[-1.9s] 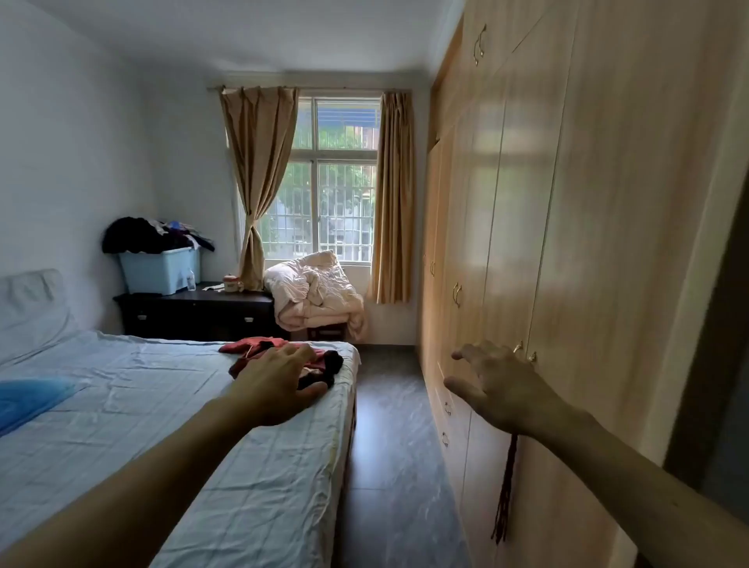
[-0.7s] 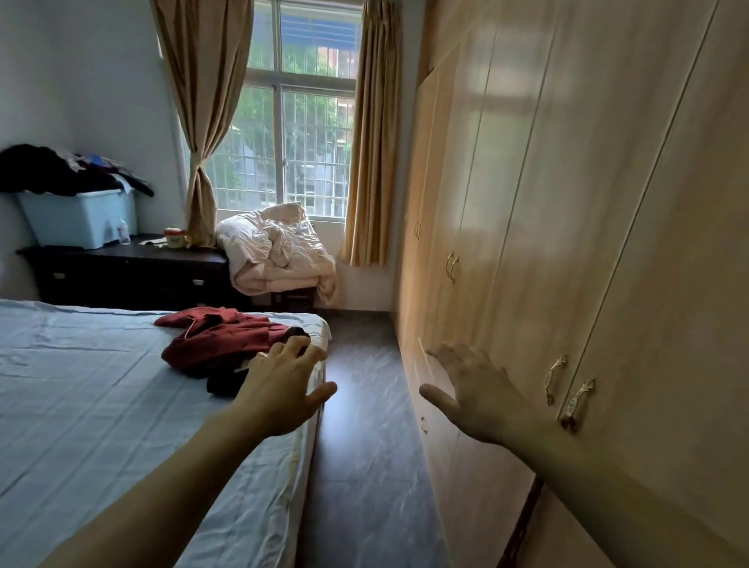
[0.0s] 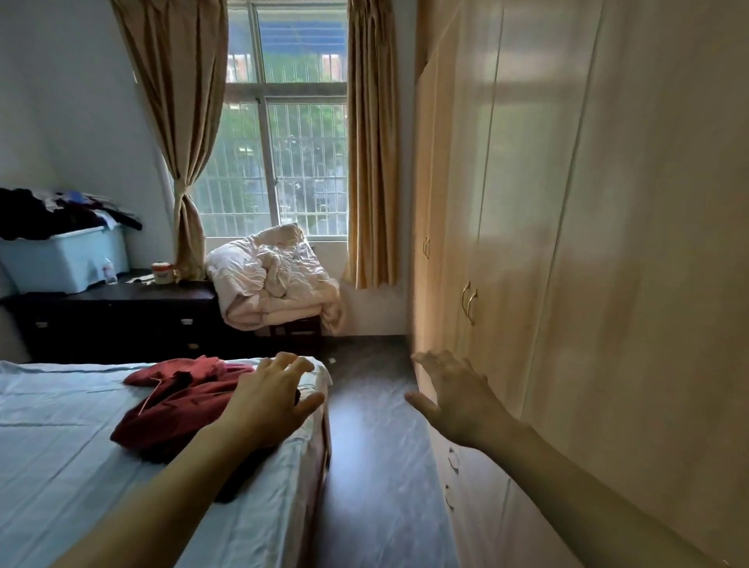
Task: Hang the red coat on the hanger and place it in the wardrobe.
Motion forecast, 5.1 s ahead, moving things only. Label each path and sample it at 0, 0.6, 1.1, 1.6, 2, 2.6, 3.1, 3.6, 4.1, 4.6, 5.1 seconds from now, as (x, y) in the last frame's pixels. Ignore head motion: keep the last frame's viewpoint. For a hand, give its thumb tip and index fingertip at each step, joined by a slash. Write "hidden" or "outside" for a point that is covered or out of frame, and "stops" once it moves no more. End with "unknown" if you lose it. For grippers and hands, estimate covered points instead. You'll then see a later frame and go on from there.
left hand: (324, 393)/(315, 365) (321, 308)/(316, 300) (341, 287)/(335, 284) (331, 270)/(324, 269) (316, 259)/(310, 259) (296, 260)/(288, 264) (264, 265)/(257, 268) (236, 282)/(229, 286) (225, 285)/(219, 289) (223, 284)/(219, 288) (188, 304)/(182, 309)
right hand: (404, 388)/(413, 350) (376, 301)/(385, 286) (377, 277)/(382, 268) (360, 263)/(361, 256) (337, 250)/(337, 244) (313, 251)/(308, 248) (281, 255)/(272, 252) (250, 268)/(238, 267) (230, 272)/(218, 274) (221, 267)/(206, 277) (193, 292)/(179, 295)

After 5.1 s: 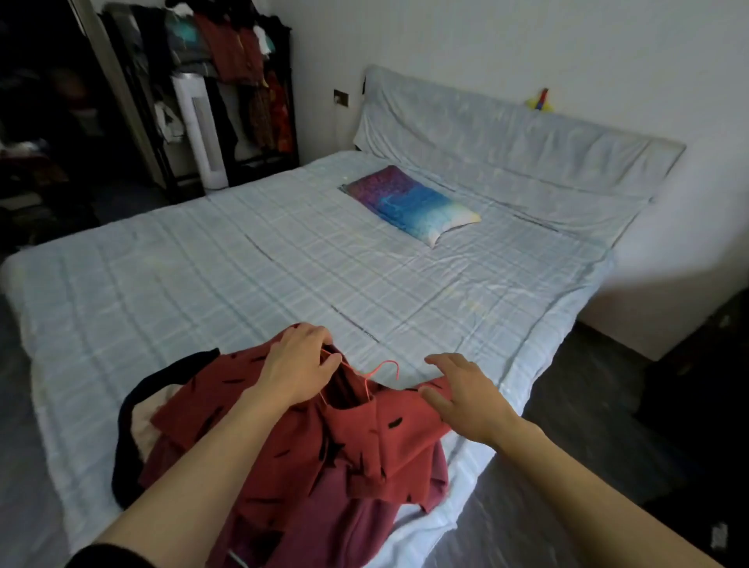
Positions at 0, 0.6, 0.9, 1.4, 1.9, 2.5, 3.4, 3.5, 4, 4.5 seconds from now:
red coat with black dashes: (310, 433) (310, 433) (310, 433) (310, 433) (305, 398) (294, 405) (328, 394) (318, 401) (266, 444) (241, 453)
orange wire hanger: (365, 378) (365, 378) (365, 378) (365, 378) (350, 365) (309, 357) (247, 364) (227, 370) (127, 425) (100, 441)
left hand: (339, 353)/(331, 342) (310, 351)/(306, 343) (324, 358)/(320, 350) (346, 386)/(342, 379) (349, 401)/(344, 393) (332, 394)/(330, 389) (273, 409)/(259, 410) (251, 425)/(235, 419) (138, 497)/(121, 489) (104, 508)/(94, 502)
right hand: (423, 387)/(427, 357) (376, 369)/(385, 357) (374, 379)/(384, 371) (362, 420)/(371, 401) (358, 402)/(361, 394) (329, 391)/(330, 387) (328, 339)/(313, 332) (319, 341)/(304, 331) (273, 356)/(258, 332) (243, 373)/(222, 361)

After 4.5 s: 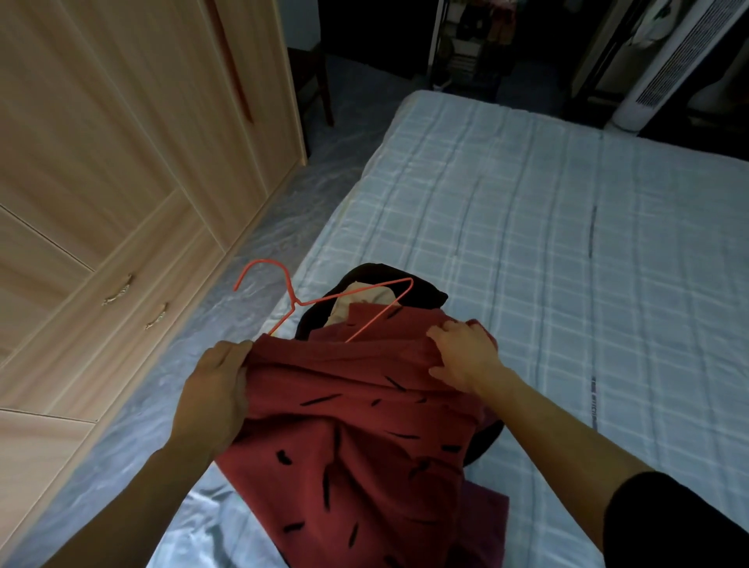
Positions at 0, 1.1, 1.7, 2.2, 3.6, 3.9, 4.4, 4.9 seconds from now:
red coat with black dashes: (351, 433) (350, 366) (400, 341) (428, 366) (428, 403) (432, 407) (420, 397) (402, 399)
orange wire hanger: (295, 306) (335, 186) (401, 65) (473, 61) (510, 185) (507, 198) (487, 198) (455, 142)
left hand: (240, 368)/(250, 348) (212, 254)/(238, 224) (136, 116)/(209, 83) (178, 116)/(258, 79) (309, 265)/(376, 237) (376, 294)/(395, 250) (338, 264)/(352, 219) (271, 232)/(317, 183)
right hand: (430, 366)/(429, 332) (595, 280)/(573, 261) outside outside (718, 341)/(742, 340) (738, 348)/outside outside outside

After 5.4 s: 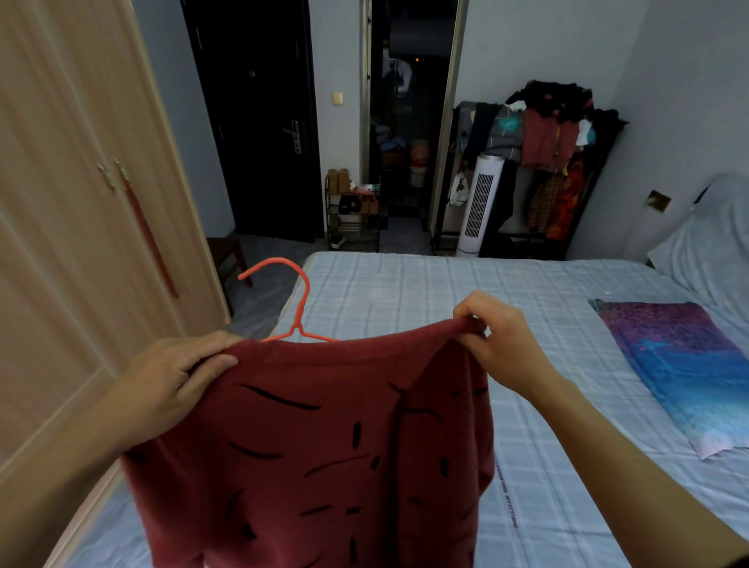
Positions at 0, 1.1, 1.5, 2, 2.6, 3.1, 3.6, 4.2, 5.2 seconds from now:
red coat with black dashes: (316, 451) (334, 461) (340, 469) (347, 472) (351, 483) (348, 481) (317, 484) outside hidden
orange wire hanger: (297, 328) (324, 330) (348, 352) (362, 348) (361, 352) (355, 352) (327, 348) (173, 452) hidden
left hand: (235, 353)/(255, 348) (265, 363)/(282, 353) (302, 374)/(303, 360) (304, 368)/(310, 359) (381, 399)/(349, 336) (357, 372)/(343, 357) (308, 377)/(297, 364) (160, 503)/(130, 483) unknown
right hand: (451, 330)/(458, 328) (416, 363)/(409, 358) (385, 360)/(374, 353) (387, 354)/(374, 347) (374, 363)/(360, 355) (361, 381)/(363, 355) (337, 363)/(328, 354) (191, 459)/(189, 451) unknown

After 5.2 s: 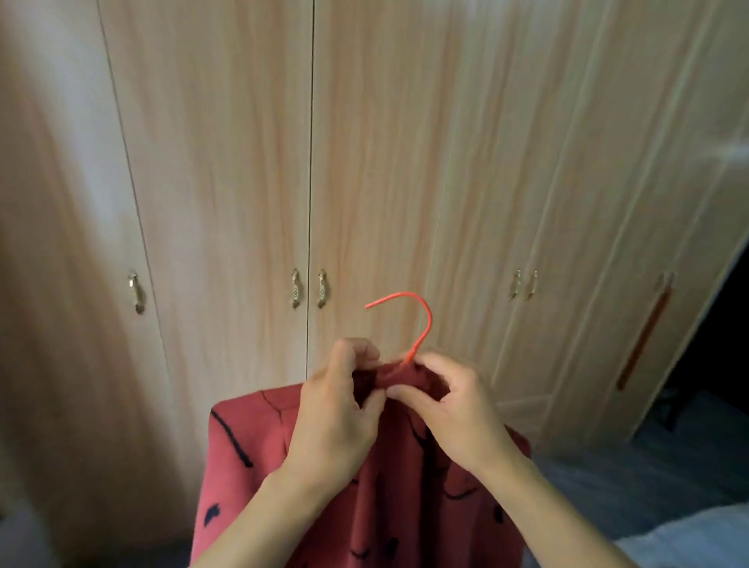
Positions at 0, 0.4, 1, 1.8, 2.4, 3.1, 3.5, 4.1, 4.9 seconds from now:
red coat with black dashes: (374, 480) (275, 446) (349, 365) (344, 322) (360, 353) (326, 390) (259, 420) (213, 435) (184, 460)
orange wire hanger: (406, 364) (328, 353) (353, 309) (359, 285) (359, 308) (328, 329) (269, 344) (239, 346) (203, 356)
wooden wardrobe door with brass handle: (222, 234) (222, 234) (222, 234) (236, 220) (234, 217) (198, 208) (134, 224) (80, 214) (79, 224)
left hand: (380, 393)/(380, 363) (304, 379)/(305, 346) (337, 296)/(330, 306) (315, 289)/(305, 279) (306, 313)/(302, 280) (241, 350)/(259, 316) (160, 386)/(172, 347) (90, 392)/(76, 354) (208, 387)/(195, 358)
right hand: (386, 387)/(391, 369) (314, 371)/(309, 360) (346, 316)/(348, 317) (353, 290)/(354, 290) (355, 317)/(355, 313) (322, 342)/(323, 337) (262, 360)/(262, 350) (230, 364)/(228, 354) (191, 376)/(183, 363)

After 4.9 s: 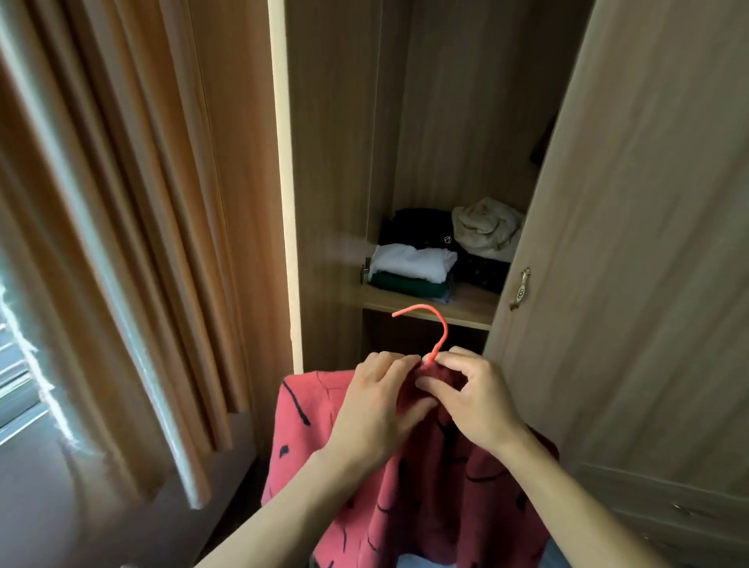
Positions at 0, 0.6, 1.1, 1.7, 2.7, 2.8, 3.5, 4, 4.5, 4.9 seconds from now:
red coat with black dashes: (404, 474) (465, 481) (532, 430) (491, 365) (475, 306) (476, 303) (497, 340) (619, 395) (738, 451) (708, 439)
orange wire hanger: (429, 361) (461, 378) (518, 352) (482, 316) (481, 272) (480, 269) (526, 293) (638, 335) (734, 364) (719, 352)
wooden wardrobe door with brass handle: (632, 246) (632, 246) (632, 246) (632, 246) (619, 192) (621, 191) (701, 192) outside outside outside
left hand: (431, 398)/(419, 359) (465, 396)/(463, 378) (528, 365)/(534, 352) (486, 328)/(494, 315) (479, 284)/(485, 276) (478, 281)/(485, 271) (520, 306)/(531, 299) (633, 351)/(651, 341) (738, 382)/outside (710, 369)/(741, 358)
right hand: (415, 380)/(413, 366) (470, 399)/(468, 344) (524, 375)/(527, 344) (521, 286)/(518, 276) (501, 260)/(504, 245) (506, 257)/(507, 250) (577, 351)/(599, 337) (689, 385)/(725, 393) outside outside

